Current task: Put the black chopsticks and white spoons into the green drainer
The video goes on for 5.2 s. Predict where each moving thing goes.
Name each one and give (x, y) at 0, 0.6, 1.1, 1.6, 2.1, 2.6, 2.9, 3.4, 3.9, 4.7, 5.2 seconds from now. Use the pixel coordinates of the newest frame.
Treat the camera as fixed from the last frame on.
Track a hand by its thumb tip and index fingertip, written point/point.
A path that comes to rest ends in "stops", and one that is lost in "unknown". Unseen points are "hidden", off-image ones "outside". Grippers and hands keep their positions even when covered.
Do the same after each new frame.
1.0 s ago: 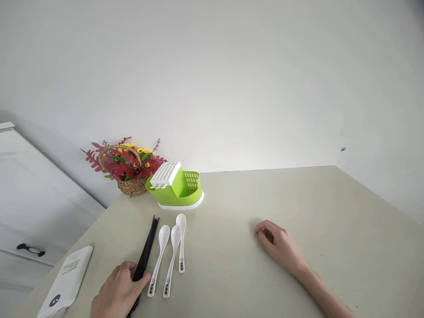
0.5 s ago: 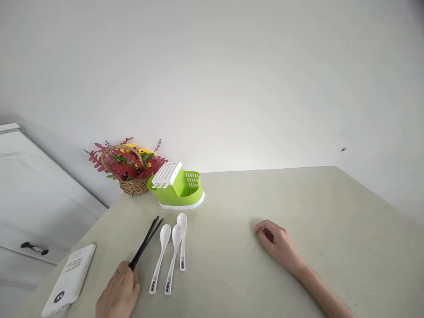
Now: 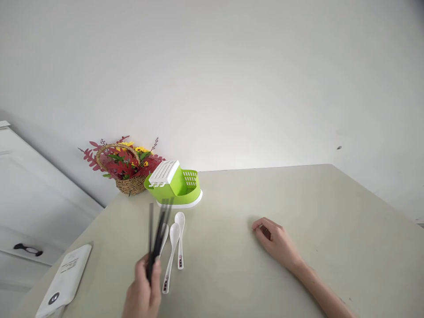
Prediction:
bunch of black chopsticks: (154, 254) (226, 247) (231, 246) (231, 251) stops
three white spoons: (172, 247) (172, 247) (172, 247) (172, 247) (172, 241) (175, 236) (180, 236) (182, 238) (182, 239) (212, 245) (267, 261)
left hand: (159, 263)/(155, 263) (221, 257)/(223, 248) (228, 259)/(227, 246) (177, 249)/(171, 239) (184, 249)/(166, 236) (180, 244)/(178, 226) (184, 245)/(183, 227) (188, 244)/(170, 240) (185, 244)/(176, 248) (212, 257)/(209, 262) (265, 267)/(262, 274)
right hand: (258, 229)/(254, 233) (258, 227)/(254, 231) (259, 225)/(254, 229) (262, 225)/(258, 227) (262, 226)/(257, 227) (262, 227)/(257, 228) (262, 227)/(257, 228) (262, 226)/(256, 228) (262, 227)/(257, 228) (274, 216)/(272, 216) (285, 209)/(284, 211)

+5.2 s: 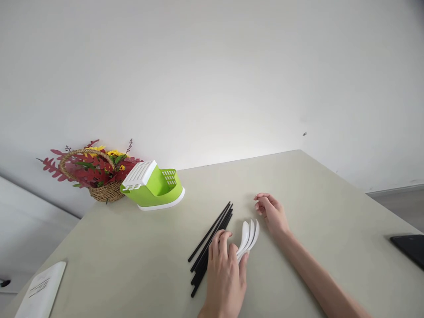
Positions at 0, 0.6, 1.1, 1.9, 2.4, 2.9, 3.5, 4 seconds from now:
green and white drainer: (154, 186) (154, 186) (154, 186) (185, 182) (231, 176) stops
left hand: (242, 253)/(240, 260) (247, 254)/(244, 255) (199, 216)/(193, 207) (193, 183)/(181, 168) (249, 181)/(241, 164) (204, 194)/(204, 185) (210, 216)/(212, 216) (210, 217)/(213, 216)
right hand: (258, 197)/(258, 199) (254, 201)/(252, 201) (256, 200)/(256, 201) (265, 195)/(269, 194) (263, 194)/(268, 193) (263, 194)/(268, 192) (261, 196)/(267, 194) (261, 196)/(265, 195)

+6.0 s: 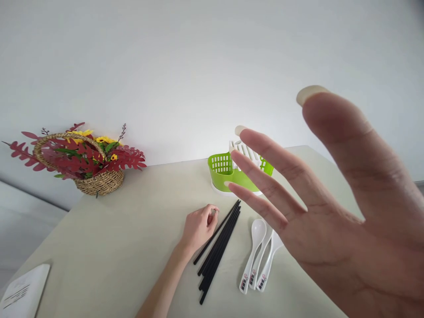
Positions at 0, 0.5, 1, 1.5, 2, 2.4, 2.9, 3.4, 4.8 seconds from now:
pair of black chopsticks: hidden hidden hidden hidden hidden hidden (214, 233) (212, 235) (209, 207)
left hand: (215, 215)/(218, 213) (213, 216)/(218, 213) (215, 215)/(218, 213) (216, 214)/(218, 214) (215, 214)/(218, 214) (219, 216)/(219, 215) (226, 227)/(219, 218) (220, 226)/(219, 220) (206, 207)/(203, 213)

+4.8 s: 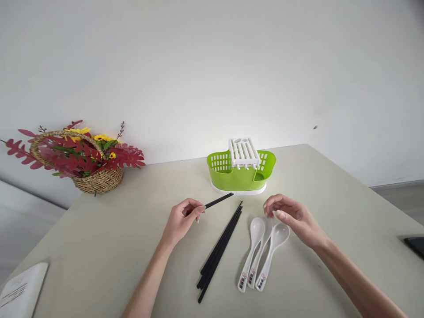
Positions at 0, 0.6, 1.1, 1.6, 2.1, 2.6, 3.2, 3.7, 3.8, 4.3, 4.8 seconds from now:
pair of black chopsticks: (207, 206) (212, 225) (213, 232) (224, 219) (229, 207) (228, 188) (220, 147) (224, 153) (224, 153) (226, 151) (226, 151)
left hand: (204, 206)/(202, 212) (210, 225)/(208, 229) (212, 231)/(210, 234) (209, 220)/(209, 232) (210, 216)/(211, 224) (203, 208)/(209, 210) (199, 205)/(208, 212) (202, 205)/(209, 213) (203, 205)/(210, 213) (206, 206)/(211, 214) (221, 219)/(219, 229)
right hand: (273, 212)/(266, 211) (244, 247)/(241, 237) (214, 240)/(211, 230) (225, 216)/(226, 235) (238, 198)/(238, 207) (241, 177)/(239, 184) (223, 130)/(227, 140) (222, 137)/(227, 142) (222, 137)/(228, 142) (223, 132)/(227, 123) (267, 231)/(262, 227)

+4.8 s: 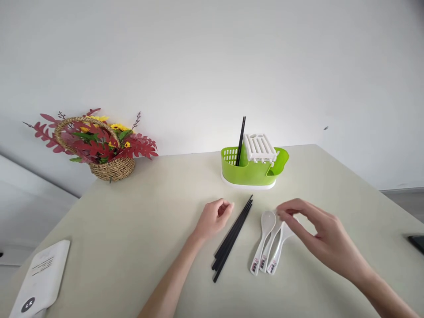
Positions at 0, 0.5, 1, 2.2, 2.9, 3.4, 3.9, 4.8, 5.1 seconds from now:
left hand: (235, 207)/(231, 216) (241, 224)/(231, 230) (241, 223)/(234, 229) (239, 222)/(235, 223) (240, 221)/(235, 222) (241, 222)/(236, 223) (240, 219)/(238, 219) (235, 218)/(238, 213) (234, 217)/(235, 208)
right hand: (284, 217)/(278, 214) (310, 233)/(308, 231) (304, 240)/(303, 237) (303, 238)/(302, 235) stops

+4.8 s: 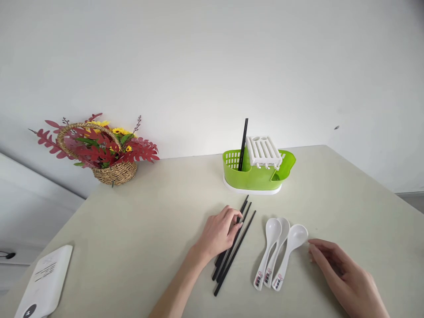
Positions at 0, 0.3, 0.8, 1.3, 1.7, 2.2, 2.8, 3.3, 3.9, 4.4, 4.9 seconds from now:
pair of black chopsticks: (232, 231) (232, 230) (217, 215) (213, 211) (218, 205) (212, 205) (202, 200) (256, 237) (274, 213) (261, 132) (233, 151)
left hand: (237, 225)/(240, 220) (237, 224)/(238, 215) (223, 214)/(224, 214) (219, 210)/(221, 211) (219, 205)/(222, 204) (217, 204)/(222, 208) (204, 201)/(204, 216) (247, 236)/(247, 244) (241, 227)/(240, 242) (223, 206)/(225, 206) (226, 207)/(228, 211)
right hand: (311, 251)/(309, 242) (312, 250)/(310, 244) (312, 250)/(310, 243) (311, 250)/(309, 243) (311, 250)/(310, 242) (308, 243)/(306, 234) (270, 245)/(266, 243) (262, 241)/(252, 231) (291, 201)/(289, 211) (274, 109)/(276, 123) (231, 133)/(239, 143)

